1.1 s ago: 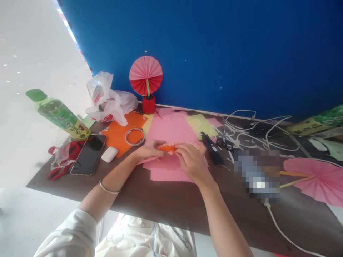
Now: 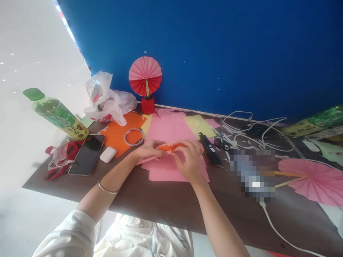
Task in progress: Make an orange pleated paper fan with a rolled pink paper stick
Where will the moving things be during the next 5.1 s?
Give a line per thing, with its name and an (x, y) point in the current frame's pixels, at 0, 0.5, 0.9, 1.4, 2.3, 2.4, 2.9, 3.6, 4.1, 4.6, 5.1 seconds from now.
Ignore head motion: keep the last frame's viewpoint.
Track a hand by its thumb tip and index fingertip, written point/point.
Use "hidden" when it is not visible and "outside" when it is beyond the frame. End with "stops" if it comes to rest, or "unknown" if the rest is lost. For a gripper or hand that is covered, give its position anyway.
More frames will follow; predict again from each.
orange pleated paper fan: (169, 147) (169, 148) (175, 144) (169, 124) (167, 131) (167, 135) stops
rolled pink paper stick: hidden hidden hidden hidden (187, 144) (183, 152) (177, 155) (173, 147) (171, 144) stops
white tape backing strip: hidden (177, 146) (203, 142) hidden hidden hidden hidden hidden hidden hidden hidden
left hand: (168, 153)/(167, 143) (169, 153)/(168, 144) (169, 149)/(168, 144) (161, 130)/(162, 132) (162, 138)/(157, 127) (161, 141)/(156, 129) (160, 143)/(162, 134) (160, 139)/(164, 138) (159, 140)/(165, 138) (158, 141)/(164, 139) (164, 140)/(164, 140)
right hand: (173, 151)/(175, 152) (179, 149)/(178, 151) (214, 144)/(210, 142) (197, 127)/(196, 129) (192, 150)/(188, 149) (190, 154)/(186, 153) (180, 155)/(178, 156) (177, 148)/(174, 150) (177, 145)/(175, 147) stops

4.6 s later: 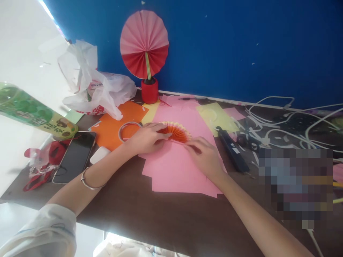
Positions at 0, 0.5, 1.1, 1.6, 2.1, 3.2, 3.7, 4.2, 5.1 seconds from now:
left hand: (163, 140)/(170, 136) (170, 138)/(170, 138) stops

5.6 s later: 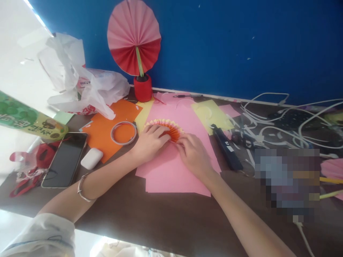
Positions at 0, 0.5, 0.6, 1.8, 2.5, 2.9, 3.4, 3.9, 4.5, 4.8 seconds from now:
orange pleated paper fan: (169, 130) (167, 131) (167, 131) (163, 134) (174, 112) (174, 114) (176, 114) (178, 115) (190, 115) (195, 116)
rolled pink paper stick: (177, 144) (176, 145) (176, 146) (179, 146) (180, 136) (176, 139) (175, 140) (176, 141) (181, 142) (178, 137)
left hand: (164, 140)/(167, 139) (166, 141)/(168, 140) (166, 140)/(167, 141) (145, 152)/(138, 149) (162, 146)/(166, 153) (170, 151)/(176, 155) (172, 152)/(177, 156) (173, 153)/(178, 155) (174, 155)/(179, 157) (168, 149)/(169, 157)
right hand: (178, 143)/(177, 145) (178, 145)/(176, 147) (178, 145)/(176, 147) (188, 148)/(190, 152) (182, 149)/(181, 145) (177, 153)/(175, 148) (176, 154)/(174, 147) (176, 153)/(174, 148) (175, 155)/(175, 150) (175, 156)/(174, 157)

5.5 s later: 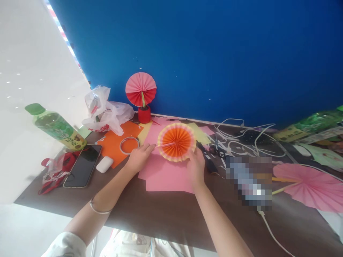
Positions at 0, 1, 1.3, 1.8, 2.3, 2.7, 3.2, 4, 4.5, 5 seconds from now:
orange pleated paper fan: (176, 142) (177, 142) (178, 144) (180, 150) (180, 151) (183, 155) (184, 156) (187, 157) (152, 114) (143, 110)
rolled pink paper stick: (163, 145) (165, 144) (166, 147) (168, 150) (169, 153) (166, 157) (166, 158) (166, 159) (145, 127) (140, 126)
left hand: (150, 151)/(154, 146) (148, 153)/(160, 143) (149, 154)/(160, 145) (147, 157)/(162, 147) (150, 157)/(164, 151) (156, 158)/(161, 156) (157, 158)/(161, 157) (157, 159)/(161, 158) (141, 142)/(145, 141) (141, 137)/(145, 137)
right hand: (189, 149)/(190, 143) (192, 148)/(191, 147) (198, 147)/(196, 144) (197, 147)/(195, 147) (179, 155)/(177, 154) (174, 158)/(173, 157) (170, 161)/(169, 158) (172, 159)/(169, 160) (187, 154)/(184, 150) (182, 155)/(179, 152)

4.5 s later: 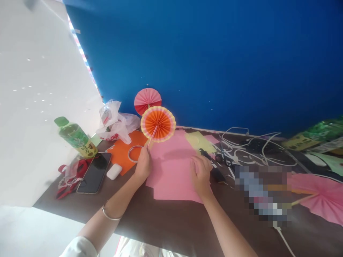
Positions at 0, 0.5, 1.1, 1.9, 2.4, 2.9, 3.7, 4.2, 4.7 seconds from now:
orange pleated paper fan: (158, 124) (150, 120) (158, 120) (155, 117) hidden hidden (126, 109) (125, 108) (137, 109)
rolled pink paper stick: (152, 136) (147, 135) (155, 138) (151, 134) hidden hidden (128, 125) (128, 125) (135, 125)
pink and red paper fan with a yellow-rimmed side: (147, 100) (147, 100) (147, 100) (147, 100) (147, 100) (144, 98) (147, 101) (141, 99) (113, 88)
right hand: (193, 162)/(190, 158) (188, 163)/(185, 160) (185, 164)/(183, 161) (186, 164)/(184, 161) (162, 145)/(159, 145) (142, 116)/(156, 103) (156, 112)/(157, 116) (154, 108)/(157, 110) (153, 111)/(160, 104)

